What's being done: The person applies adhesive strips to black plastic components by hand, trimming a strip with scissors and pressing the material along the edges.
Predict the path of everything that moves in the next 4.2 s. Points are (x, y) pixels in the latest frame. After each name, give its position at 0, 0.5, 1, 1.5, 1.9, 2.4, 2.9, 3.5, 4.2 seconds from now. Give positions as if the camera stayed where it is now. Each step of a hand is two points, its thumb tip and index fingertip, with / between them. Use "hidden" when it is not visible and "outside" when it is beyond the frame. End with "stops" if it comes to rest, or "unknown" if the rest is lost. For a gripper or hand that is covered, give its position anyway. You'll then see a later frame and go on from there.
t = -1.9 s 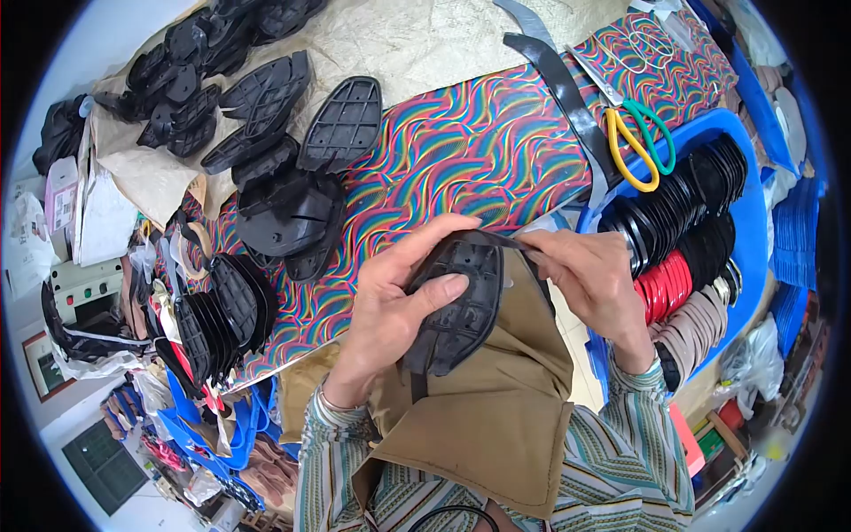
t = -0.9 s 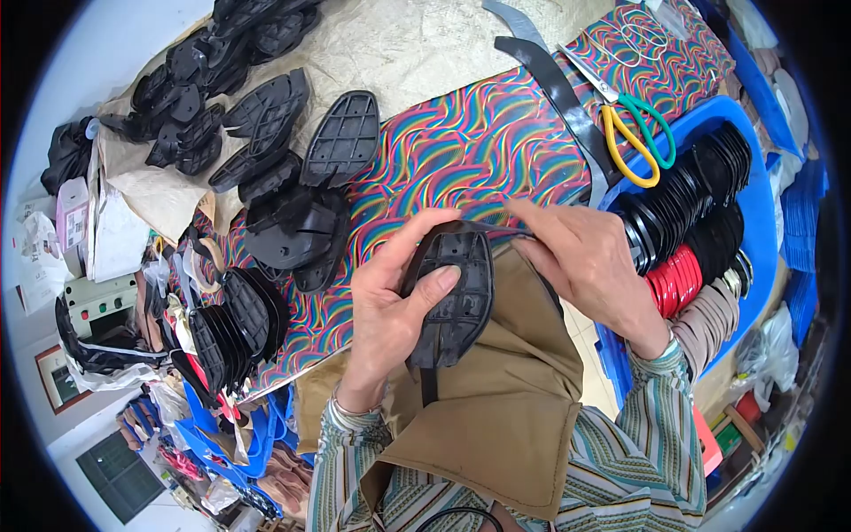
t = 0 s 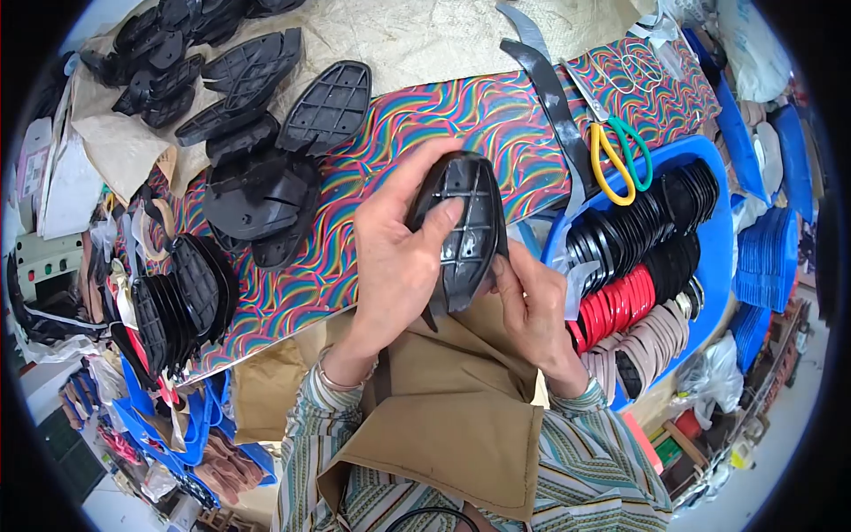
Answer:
black plastic sole piece: (463, 233) (475, 215) (497, 210) (445, 197) (456, 219) (502, 211) (530, 198) (503, 221) (464, 293)
glossy black adhesive strip: (473, 157) (483, 135) (512, 161) (432, 115) (448, 147) (513, 132) (552, 119) (518, 146) (511, 236)
left hand: (458, 209)/(458, 152) (468, 184)/(457, 125) (486, 201)/(476, 146) (438, 171)/(385, 116) (460, 198)/(413, 139) (477, 190)/(467, 134) (459, 218)/(472, 183) (472, 193)/(471, 176) (496, 269)/(492, 189)
right hand: (500, 259)/(490, 233) (496, 272)/(481, 252) (503, 276)/(491, 241) (487, 295)/(474, 274) (500, 237)/(499, 227) (527, 198)/(533, 188) (560, 182)/(562, 176) (540, 203)/(547, 187) (490, 225)/(493, 230)

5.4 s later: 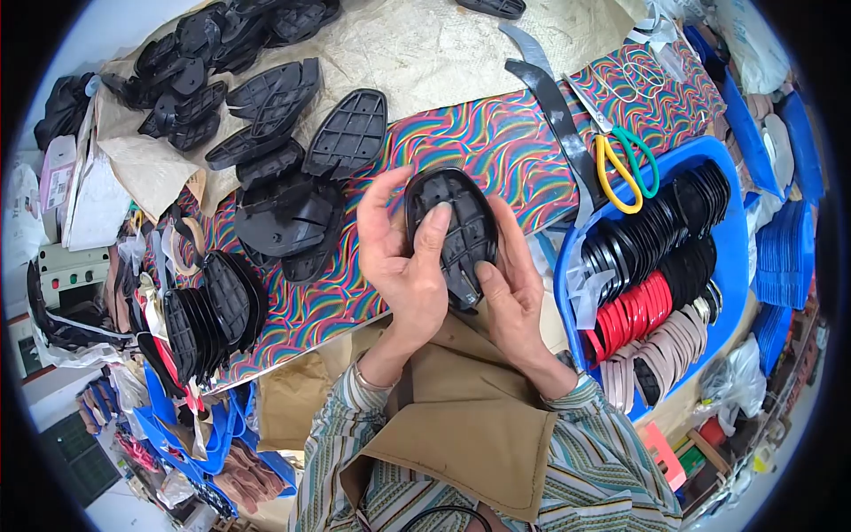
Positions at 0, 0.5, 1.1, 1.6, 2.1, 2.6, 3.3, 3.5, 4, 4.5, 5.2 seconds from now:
black plastic sole piece: (453, 235) (402, 237) (420, 234) (477, 211) (469, 224) (463, 214) (473, 207) (472, 205) (476, 210) (490, 217) (492, 201)
glossy black adhesive strip: (444, 170) (412, 219) (423, 219) (480, 206) (472, 218) (467, 209) (481, 196) (474, 200) (478, 205) (496, 213) hidden
left hand: (445, 211)/(405, 170) (389, 191)/(392, 168) (400, 192)/(427, 198) (473, 218)/(491, 172) (471, 227)/(479, 189) (434, 218)/(425, 211) (454, 216)/(443, 178) (434, 227)/(454, 189) (446, 225)/(461, 196) (409, 213)/(409, 192) (432, 207)/(460, 194)
right hand: (483, 262)/(502, 199) (461, 285)/(465, 228) (453, 274)/(460, 254) (517, 207)/(522, 175) (512, 213)/(498, 183) (509, 220)/(500, 189) (511, 220)/(505, 191) (527, 203)/(531, 163) (494, 207)/(512, 194) (575, 207)/(576, 220) (546, 213)/(525, 232)

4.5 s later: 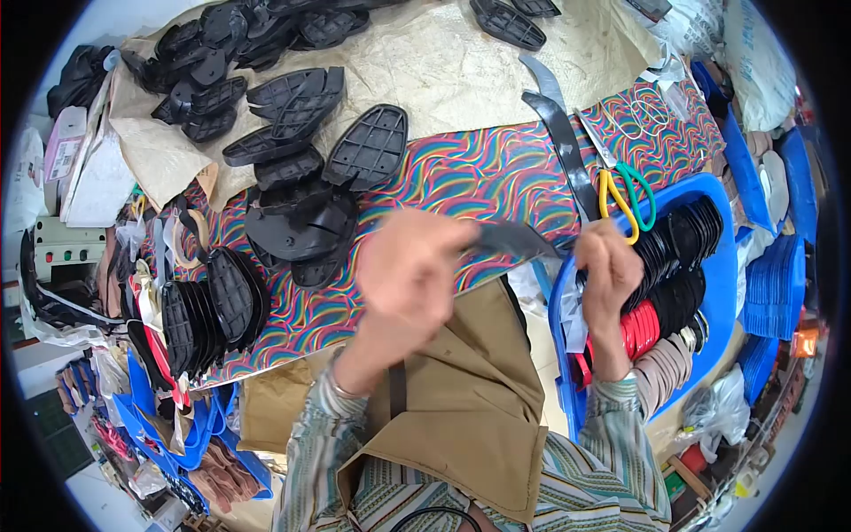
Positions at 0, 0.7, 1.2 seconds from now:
black plastic sole piece: (503, 241) (506, 227) (487, 261)
left hand: (431, 231)/(435, 212) (450, 227)/(476, 217) (452, 218)/(470, 215)
right hand: (579, 236)/(578, 249) (554, 241)/(533, 257) (532, 278)/(523, 294)

